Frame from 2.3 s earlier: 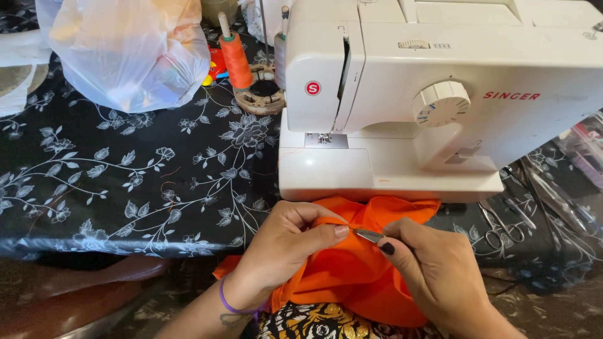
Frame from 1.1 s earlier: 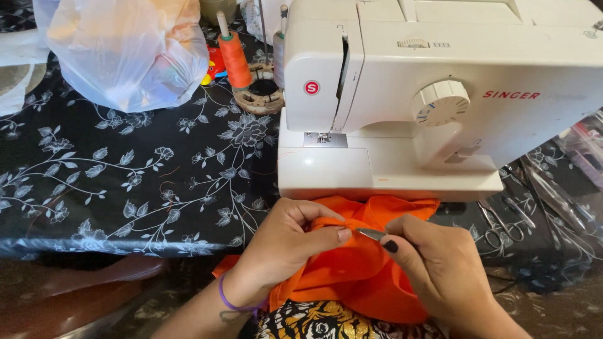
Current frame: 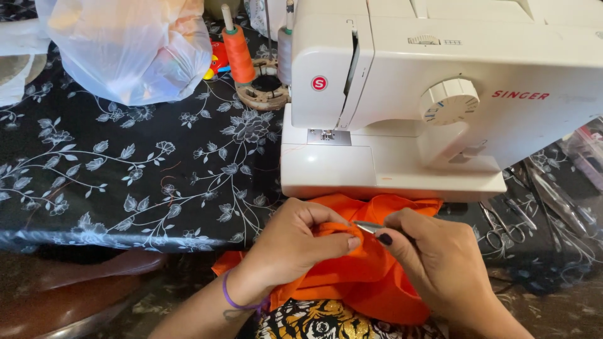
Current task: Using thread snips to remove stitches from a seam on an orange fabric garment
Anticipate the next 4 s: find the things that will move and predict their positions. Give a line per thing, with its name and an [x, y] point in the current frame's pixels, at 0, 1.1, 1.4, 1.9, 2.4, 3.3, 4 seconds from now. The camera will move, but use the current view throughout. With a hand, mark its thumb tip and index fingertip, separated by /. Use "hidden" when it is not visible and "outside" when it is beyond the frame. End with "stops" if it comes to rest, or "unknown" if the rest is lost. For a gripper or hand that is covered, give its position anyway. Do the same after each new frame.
left hand: [358, 239]/[361, 240] [358, 234]/[353, 242] [357, 236]/[359, 237] [357, 236]/[359, 240] [360, 237]/[362, 240] [362, 245]/[365, 248] [344, 239]/[326, 233]
right hand: [386, 234]/[390, 238] [384, 237]/[390, 244] [393, 232]/[394, 245] [381, 236]/[395, 248] [395, 230]/[391, 238] [381, 236]/[366, 238] [386, 238]/[386, 249]

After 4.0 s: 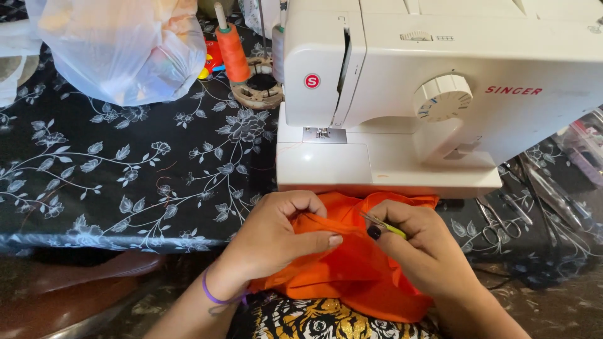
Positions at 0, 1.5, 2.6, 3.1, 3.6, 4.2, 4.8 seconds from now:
left hand: [340, 237]/[321, 231] [354, 241]/[311, 228] [347, 229]/[303, 220] [349, 229]/[305, 221] [350, 226]/[302, 222] [351, 228]/[308, 221] [352, 226]/[310, 222]
right hand: [382, 236]/[382, 246] [365, 227]/[370, 244] [383, 243]/[383, 233] [381, 243]/[382, 232] [385, 240]/[380, 237] [383, 237]/[379, 236] [383, 230]/[378, 242]

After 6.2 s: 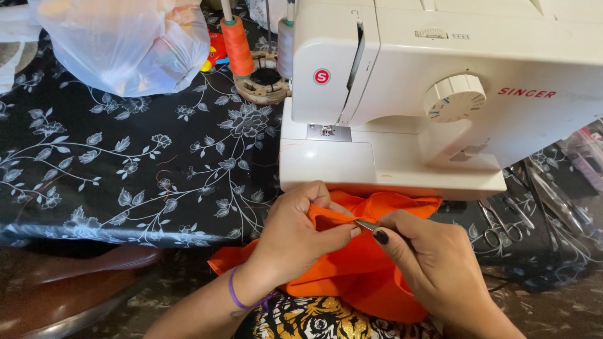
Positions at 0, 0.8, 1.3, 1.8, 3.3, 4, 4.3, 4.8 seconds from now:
left hand: [355, 227]/[317, 221] [351, 227]/[311, 222] [353, 231]/[316, 225] [354, 233]/[319, 222] [359, 238]/[320, 223] [363, 241]/[323, 226] [365, 243]/[321, 224] [365, 248]/[323, 226]
right hand: [384, 232]/[380, 241] [386, 238]/[382, 240] [380, 241]/[383, 227] [382, 240]/[382, 227] [379, 239]/[376, 226] [378, 244]/[379, 229] stops

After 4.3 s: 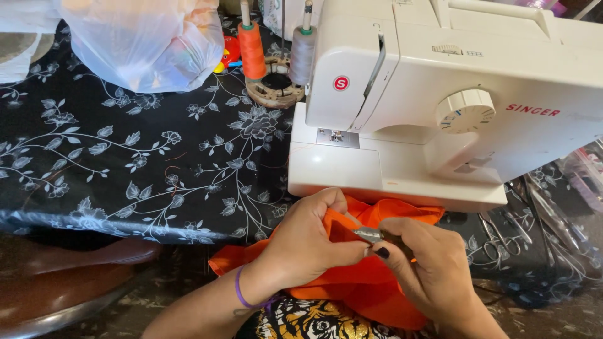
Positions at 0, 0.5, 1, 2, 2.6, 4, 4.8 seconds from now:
orange fabric garment: [353, 274] [354, 276] [355, 276] [356, 277] [356, 278] [361, 283] [372, 284]
left hand: [371, 247]/[330, 226] [371, 251]/[332, 228] [371, 251]/[333, 227] [371, 248]/[331, 227] [374, 249]/[333, 229] [371, 257]/[338, 232] [376, 262]/[336, 233]
right hand: [383, 247]/[383, 232] [383, 250]/[384, 234] [382, 249]/[384, 234] [386, 252]/[387, 237] [386, 247]/[382, 236] [388, 239]/[371, 257] [394, 245]/[383, 267]

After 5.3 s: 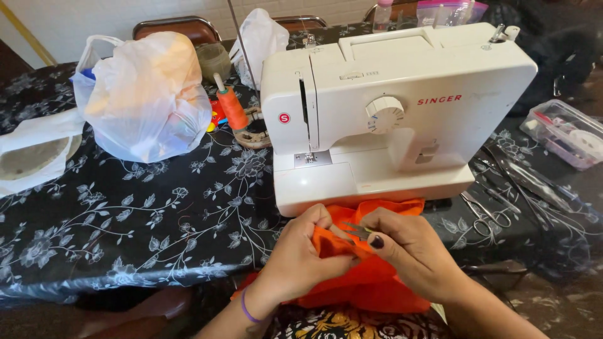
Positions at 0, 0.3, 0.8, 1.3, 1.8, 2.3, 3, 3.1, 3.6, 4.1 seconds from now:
orange fabric garment: [353, 280] [349, 286] [339, 277] [316, 249] [310, 258] [275, 232] [281, 243] [284, 250] [286, 254] [291, 254]
yellow-handled thread snips: [368, 233] [364, 250] [361, 224] [364, 203] [346, 228] [377, 221] [384, 231] [375, 224] [358, 200] [363, 197]
left hand: [356, 257]/[318, 240] [360, 257]/[315, 246] [329, 239]/[305, 233] [252, 198]/[243, 190] [297, 215]/[315, 203] [165, 168]/[178, 167] [143, 183]/[138, 164] [226, 199]/[218, 181] [292, 202]/[303, 206] [319, 213]/[314, 179]
right hand: [373, 235]/[366, 248] [363, 245]/[350, 234] [368, 230]/[349, 224] [373, 208]/[365, 206] [347, 207]/[344, 215] [385, 197]/[381, 208] [380, 209]/[382, 218] [366, 208]/[369, 215] [346, 213]/[356, 216] [349, 207]/[358, 210]

